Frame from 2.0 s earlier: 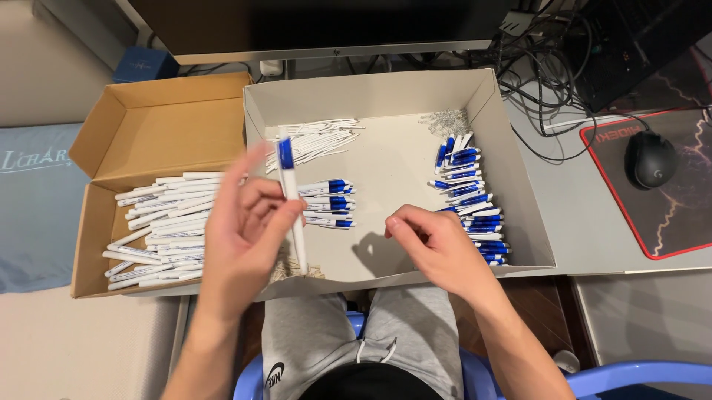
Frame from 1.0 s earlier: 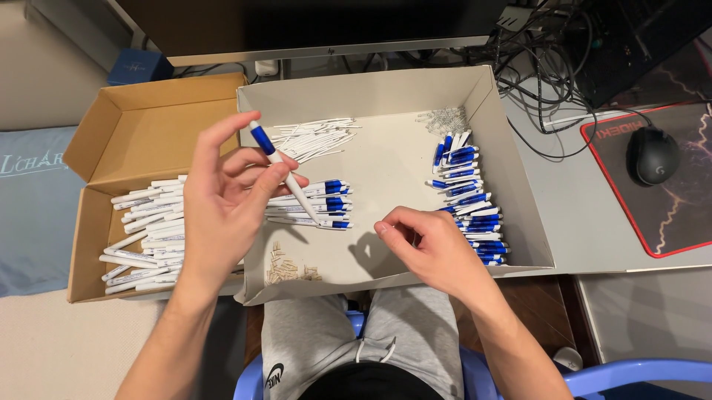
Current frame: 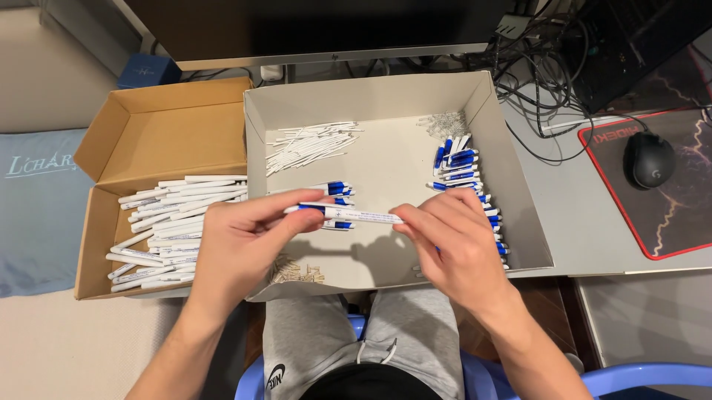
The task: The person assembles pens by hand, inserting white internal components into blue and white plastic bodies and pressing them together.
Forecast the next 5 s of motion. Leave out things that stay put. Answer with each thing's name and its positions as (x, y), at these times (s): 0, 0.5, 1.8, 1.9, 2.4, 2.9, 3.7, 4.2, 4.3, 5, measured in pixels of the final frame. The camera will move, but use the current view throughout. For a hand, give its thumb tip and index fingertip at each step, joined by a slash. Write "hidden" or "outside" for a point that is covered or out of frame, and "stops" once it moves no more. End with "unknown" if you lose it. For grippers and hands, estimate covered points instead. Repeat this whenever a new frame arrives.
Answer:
assembled blue and white pen: (347, 214) (358, 229) (300, 156) (297, 162) (319, 190) (309, 188) stops
left hand: (316, 214)/(323, 198) (323, 230)/(336, 215) (321, 159)/(330, 137) (322, 168)/(328, 150) (326, 201)/(329, 189) (299, 165)/(299, 160) (295, 161)/(293, 160) (288, 152)/(290, 153) (286, 146)/(291, 149) (310, 228)/(314, 235)
right hand: (400, 222)/(398, 216) (401, 234)/(393, 232) (422, 197)/(412, 174) (431, 198)/(423, 179) (436, 204)/(427, 193) (436, 207)/(428, 197) (434, 211)/(427, 199) (434, 209)/(428, 198) (433, 211)/(426, 198) (441, 125)/(437, 125)

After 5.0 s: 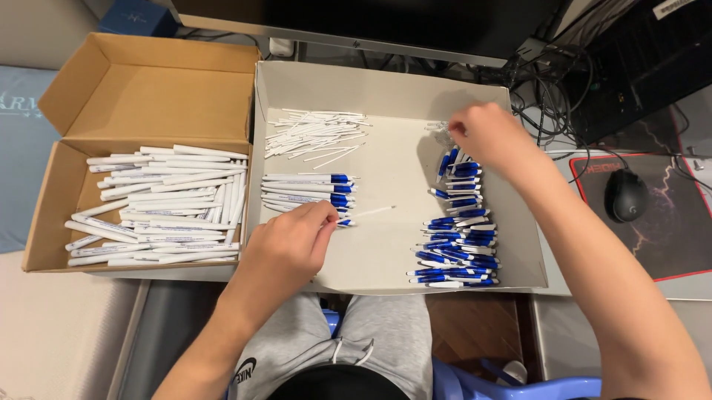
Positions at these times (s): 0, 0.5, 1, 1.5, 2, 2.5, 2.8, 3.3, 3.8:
thin white ink refill: (362, 214) (357, 212) (356, 209) (355, 209) (355, 206) (364, 207) (363, 212) (367, 223) (368, 231)
small metal spring: hidden hidden hidden hidden (426, 170) (397, 199) (396, 201) (395, 216) hidden
left hand: (328, 222)/(329, 230) (320, 223)/(321, 232) (319, 224)/(321, 231) (318, 223)/(321, 232) (319, 221)/(323, 227) (323, 221)/(325, 229) (324, 221)/(328, 230) (336, 228)/(341, 230) (340, 235)/(340, 246)
right hand: (459, 135)/(454, 134) (429, 125)/(435, 125) (452, 121)/(444, 116) (445, 127)/(443, 122) (430, 169)/(424, 159) (411, 200)/(403, 196) (409, 203)/(397, 199) (395, 217)/(387, 217) (391, 222)/(390, 228)

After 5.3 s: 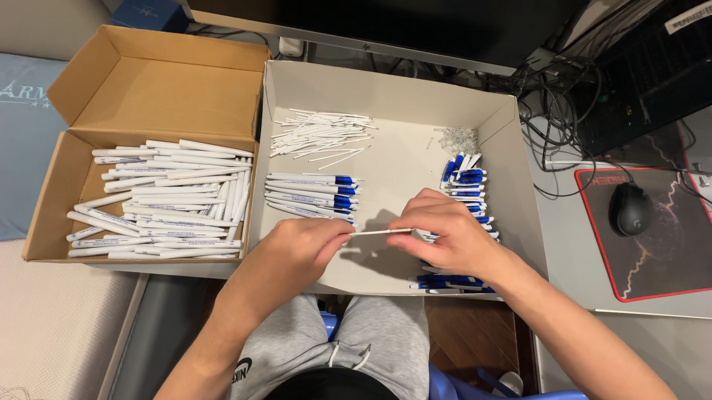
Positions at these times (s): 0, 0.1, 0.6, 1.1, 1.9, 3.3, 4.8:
thin white ink refill: (378, 232) (378, 228) (405, 224) (393, 204) (399, 208) (394, 211) hidden
small metal spring: (405, 230) (404, 223) (413, 205) (385, 204) (388, 208) (387, 212) hidden
white pen barrel: hidden hidden hidden hidden hidden (346, 211) (354, 240)
left hand: (347, 237)/(354, 241) (348, 236)/(354, 242) (342, 224)/(351, 201) (188, 158)/(192, 144) (208, 173)/(204, 173) (335, 215)/(346, 202) (349, 246)/(363, 232)
right hand: (390, 234)/(385, 236) (387, 237)/(377, 226) (405, 211)/(396, 222) (404, 210)/(385, 200) (403, 213)/(396, 206) (408, 208)/(398, 208) (410, 222)/(386, 194)

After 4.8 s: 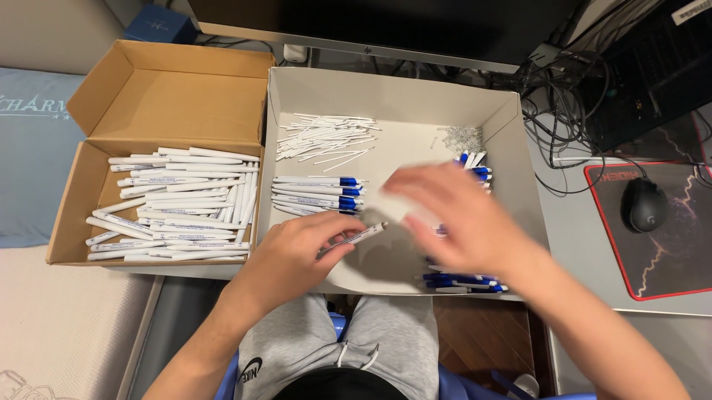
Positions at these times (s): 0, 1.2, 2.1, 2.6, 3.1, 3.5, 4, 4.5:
white pen barrel: (354, 239) (339, 225) (293, 231) (274, 231) (288, 229) (291, 230) (363, 238) (366, 236)
blue pen top with white clip: hidden (451, 182) (349, 230) (323, 223) (329, 223) (327, 225) (377, 240) (381, 238)
small beige click insert: hidden hidden hidden hidden hidden (353, 249) (405, 235) (395, 233)
left hand: (349, 245)/(363, 231) (337, 234)/(347, 231) (342, 236)/(304, 246) (322, 230)/(296, 241) (324, 235)/(313, 225) (325, 238)/(303, 236) (376, 251)/(368, 243) (375, 247)/(375, 243)
right hand: (407, 220)/(383, 193) (447, 174)/(445, 171) (367, 229)/(348, 226) (298, 255)/(304, 257) (313, 260)/(315, 254) (364, 258)/(357, 255) (407, 236)/(410, 233) (400, 237)/(395, 231)

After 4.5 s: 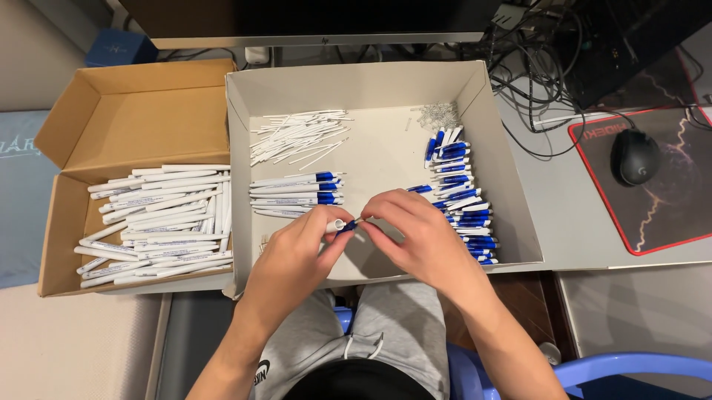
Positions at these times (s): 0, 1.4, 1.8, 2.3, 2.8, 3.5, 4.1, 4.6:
white pen barrel: (333, 227) (333, 228) (329, 227) (325, 230) (306, 224) (299, 223) (294, 224) (311, 216)
blue pen top with white clip: (348, 227) (350, 222) (351, 224) (356, 223) (355, 225) (354, 226) (353, 227) (398, 206)
left hand: (345, 237)/(342, 233) (347, 234)/(331, 246) (349, 233)/(330, 247) (346, 228)/(330, 247) (337, 228)/(311, 250) (332, 230)/(305, 246) (336, 231)/(300, 245) (325, 224)/(320, 205)
right hand: (367, 224)/(360, 218) (360, 231)/(351, 226) (361, 238)/(351, 228) (366, 235)/(359, 227) (365, 233)/(357, 228) (365, 231)/(357, 225) (363, 233)/(351, 227) (402, 214)/(395, 200)

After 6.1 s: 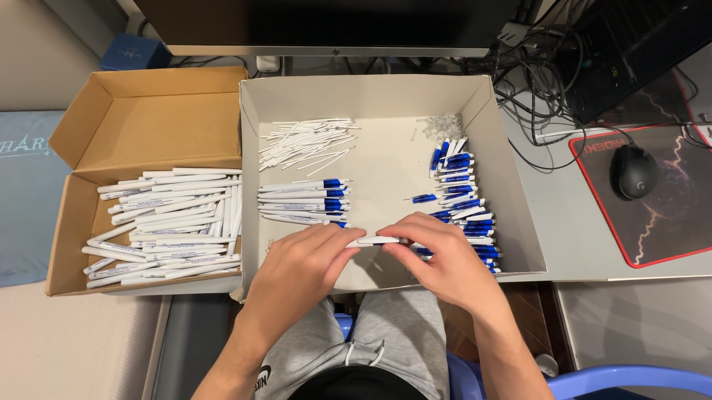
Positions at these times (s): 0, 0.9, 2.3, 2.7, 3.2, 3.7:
left hand: (354, 248)/(364, 237) (357, 256)/(367, 238) (362, 255)/(365, 239) (362, 253)/(357, 242) (363, 254)/(357, 245) (365, 261)/(359, 242)
right hand: (387, 245)/(375, 235) (391, 245)/(378, 246) (385, 249)/(376, 245) (382, 258)/(378, 235) (384, 247)/(391, 266) (385, 251)/(386, 252)

